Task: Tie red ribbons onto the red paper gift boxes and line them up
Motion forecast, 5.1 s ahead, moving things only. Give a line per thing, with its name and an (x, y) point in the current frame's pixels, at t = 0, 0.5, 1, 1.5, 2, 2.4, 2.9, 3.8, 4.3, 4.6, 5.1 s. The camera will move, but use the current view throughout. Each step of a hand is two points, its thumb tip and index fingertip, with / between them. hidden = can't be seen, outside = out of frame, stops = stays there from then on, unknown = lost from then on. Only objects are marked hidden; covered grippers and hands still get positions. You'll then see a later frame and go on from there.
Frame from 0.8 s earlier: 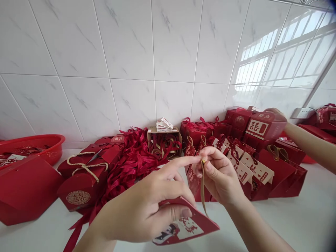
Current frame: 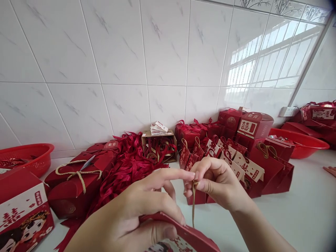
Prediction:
red gift box with bride and groom print: (178, 239) (181, 238) (185, 231) (190, 234) (197, 229) (168, 189) (173, 187) (183, 185) (186, 178) (188, 177) (179, 188)
gold ribbon handle: (194, 202) (200, 202) (196, 192) (201, 189) (202, 187) (201, 154) (189, 188) (191, 196) (173, 176) (167, 171) (165, 204)
left hand: (176, 228)/(187, 231) (179, 227)/(188, 231) (184, 220)/(190, 221) (195, 236)/(200, 234) (197, 222)/(200, 218) (162, 162)/(168, 162) (170, 173)/(178, 172) (185, 185)/(181, 177) (179, 171)/(172, 159) (152, 174)/(149, 178) (164, 183)/(155, 186)
right hand: (197, 186)/(199, 182) (195, 180)/(199, 180) (196, 172)/(200, 171) (202, 173)/(202, 176) (201, 166)/(200, 167) (216, 163)/(220, 154) (191, 178)/(184, 183) (190, 175)/(195, 163) (187, 170)/(198, 172) (190, 171)/(199, 170) (181, 199)/(189, 192)

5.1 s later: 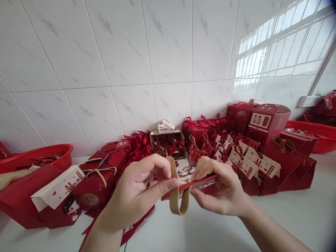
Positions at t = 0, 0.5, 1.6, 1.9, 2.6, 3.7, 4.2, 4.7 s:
red gift box with bride and groom print: (190, 182) (192, 176) (196, 178) (193, 174) (199, 175) (202, 169) stops
gold ribbon handle: (177, 196) (179, 183) (181, 182) (183, 183) (184, 182) (191, 191) (197, 198) (195, 196)
left hand: (175, 177)/(167, 179) (181, 176)/(191, 172) (180, 174)/(192, 171) (177, 173)/(192, 169) (187, 173)/(187, 180) (190, 179)/(201, 181) (193, 185)/(208, 184) (187, 192)/(205, 181)
right hand: (192, 192)/(200, 186) (193, 185)/(203, 180) (193, 183)/(199, 183) (192, 178)/(195, 183) (194, 177)/(199, 181) (204, 177)/(212, 183) (205, 181)/(217, 186) (209, 180)/(222, 188)

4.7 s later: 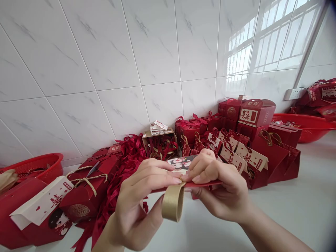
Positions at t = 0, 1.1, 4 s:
red gift box with bride and groom print: (183, 175) (171, 185) (279, 160)
gold ribbon handle: (173, 202) (176, 172) (271, 137)
left hand: (168, 197)/(183, 185) (167, 173)/(160, 145) outside
right hand: (188, 184)/(199, 191) (176, 174)/(176, 173) (275, 139)/(286, 139)

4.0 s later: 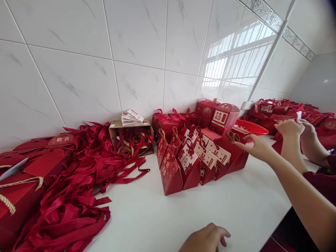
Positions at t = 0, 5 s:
right hand: (237, 140)/(244, 140) (203, 171)/(209, 173)

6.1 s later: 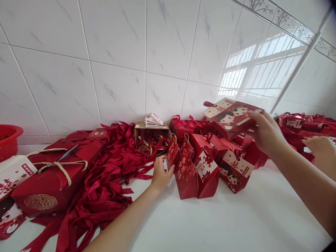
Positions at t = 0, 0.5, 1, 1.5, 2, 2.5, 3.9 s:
red cartoon couple box with cream flap: (234, 118) (187, 132) (193, 133) (187, 139) (187, 142) (195, 122) (222, 119)
left hand: (172, 163)/(168, 157) (174, 170)/(170, 158) (172, 168)/(169, 155) (171, 168)/(171, 158) (169, 168)/(170, 158) (165, 159)/(162, 147) (168, 144)/(165, 131)
right hand: (247, 113)/(245, 114) (186, 117)/(190, 121) (182, 116)/(185, 119) (175, 129)/(179, 129) (176, 133)/(182, 131) (205, 113)/(207, 106) (241, 119)/(238, 110)

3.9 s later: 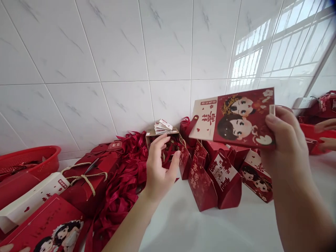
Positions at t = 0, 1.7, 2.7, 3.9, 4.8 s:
red cartoon couple box with cream flap: (235, 118) (195, 149) (199, 150) stops
red gift box with white patterned tag: (225, 178) (225, 178) (225, 178) (225, 178) (262, 172)
left hand: (176, 152)/(171, 140) (186, 175)/(184, 168) (179, 175)/(178, 158) stops
right hand: (261, 116)/(255, 104) (199, 153)/(200, 149) (324, 160)/outside (239, 187)/(237, 171) (282, 182)/(281, 187)

